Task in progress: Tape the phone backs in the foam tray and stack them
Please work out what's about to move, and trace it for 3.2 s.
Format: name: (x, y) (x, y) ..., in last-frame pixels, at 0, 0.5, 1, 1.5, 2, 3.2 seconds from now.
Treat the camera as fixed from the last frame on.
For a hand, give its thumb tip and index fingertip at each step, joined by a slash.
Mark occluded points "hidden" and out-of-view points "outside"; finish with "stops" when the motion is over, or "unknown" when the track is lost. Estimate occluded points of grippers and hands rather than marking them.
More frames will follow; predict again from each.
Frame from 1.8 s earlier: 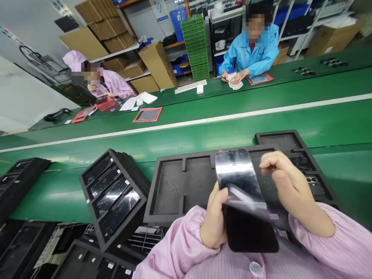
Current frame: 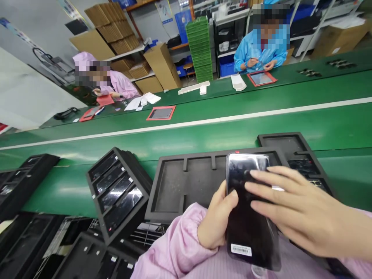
dark phone with gold camera rings: (251, 209) (239, 201) (238, 182) (228, 157) stops
dark phone with gold camera rings: hidden hidden (197, 197) (236, 207) (237, 208) (201, 187)
left hand: (240, 192)/(243, 182) (226, 185)/(230, 179) (191, 186)/(198, 179) (236, 211)/(236, 188) (232, 206)/(235, 186) (172, 200)/(172, 190)
right hand: (272, 214)/(255, 210) (252, 168)/(254, 170) (246, 166)/(248, 173) (252, 169)/(254, 176) (258, 252)/(236, 242) (209, 181)/(215, 181)

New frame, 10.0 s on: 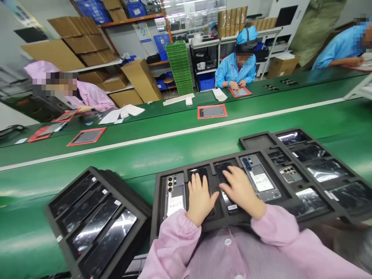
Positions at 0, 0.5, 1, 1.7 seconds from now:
dark phone with gold camera rings: (230, 186) (250, 182) (232, 187) (232, 187)
dark phone with gold camera rings: (201, 192) (191, 198) (207, 192) (207, 192)
left hand: (208, 191)/(202, 177) (184, 189)/(178, 175) (211, 211)/(211, 198) (201, 208)/(204, 200)
right hand: (227, 181)/(227, 170) (249, 174)/(245, 163) (276, 184)/(269, 178) (278, 191)/(272, 187)

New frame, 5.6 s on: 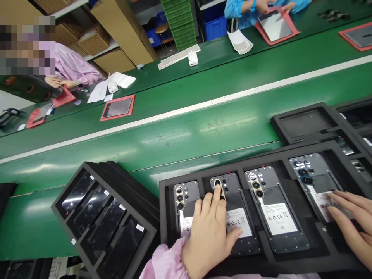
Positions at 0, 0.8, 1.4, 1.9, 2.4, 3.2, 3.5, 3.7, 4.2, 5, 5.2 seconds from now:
dark phone with blue camera rings: (320, 187) (320, 187) (320, 187) (320, 187) (320, 187) (303, 198) (276, 203) (279, 205) (240, 229) outside outside
dark phone with gold camera rings: (276, 209) (276, 209) (276, 209) (276, 209) (276, 209) (276, 209) (274, 214) (277, 218) (273, 241) outside outside
dark phone with gold camera rings: (235, 215) (235, 215) (235, 215) (235, 215) (235, 215) (239, 220) (241, 223) (245, 218) (247, 233) (252, 275) outside
dark phone with gold camera rings: (189, 215) (189, 215) (189, 215) (189, 215) (205, 219) (235, 227) (239, 228) (243, 224) (245, 238) (252, 275) (251, 278)
left hand: (239, 224)/(224, 202) (276, 219)/(258, 193) (335, 231)/(307, 200) (301, 186)/(291, 175) unknown
right hand: (334, 212)/(325, 200) (349, 211)/(335, 200) (367, 220)/(351, 208) (370, 219)/(353, 209) (343, 204)/(333, 187) (315, 184)/(308, 188) (275, 183)/(278, 188) (276, 187)/(269, 185) (237, 208)/(242, 175) outside/(255, 262) outside/(257, 265)

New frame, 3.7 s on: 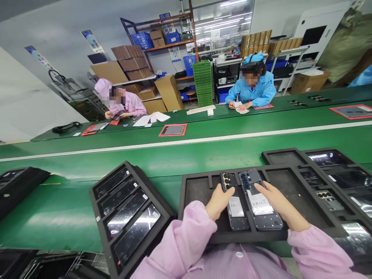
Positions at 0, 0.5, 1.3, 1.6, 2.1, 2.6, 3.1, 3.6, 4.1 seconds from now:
dark phone with blue camera rings: (260, 200) (232, 205) (239, 225) (239, 230) (238, 239) (238, 241) (240, 207) (234, 202) (236, 203)
dark phone with gold camera rings: (257, 205) (251, 208) (237, 217) (237, 222) (236, 231) (235, 232) (236, 206) (231, 202) (232, 202)
dark phone with gold camera rings: (237, 205) (237, 207) (235, 211) (236, 216) (234, 225) (234, 226) (233, 208) (228, 204) (229, 206)
dark phone with gold camera rings: (234, 201) (234, 201) (234, 201) (234, 204) (234, 210) (233, 211) (229, 206) (224, 200) (225, 200)
left hand: (230, 189)/(227, 189) (224, 183)/(224, 185) (238, 239)/(226, 197) (239, 243)/(225, 199) unknown
right hand: (255, 183)/(253, 186) (231, 186)/(235, 176) (233, 214)/(236, 198) (234, 222)/(237, 201) (231, 224)/(236, 203) (233, 220)/(235, 202) (235, 217)/(234, 192) (231, 208)/(230, 191) (240, 199)/(231, 191)

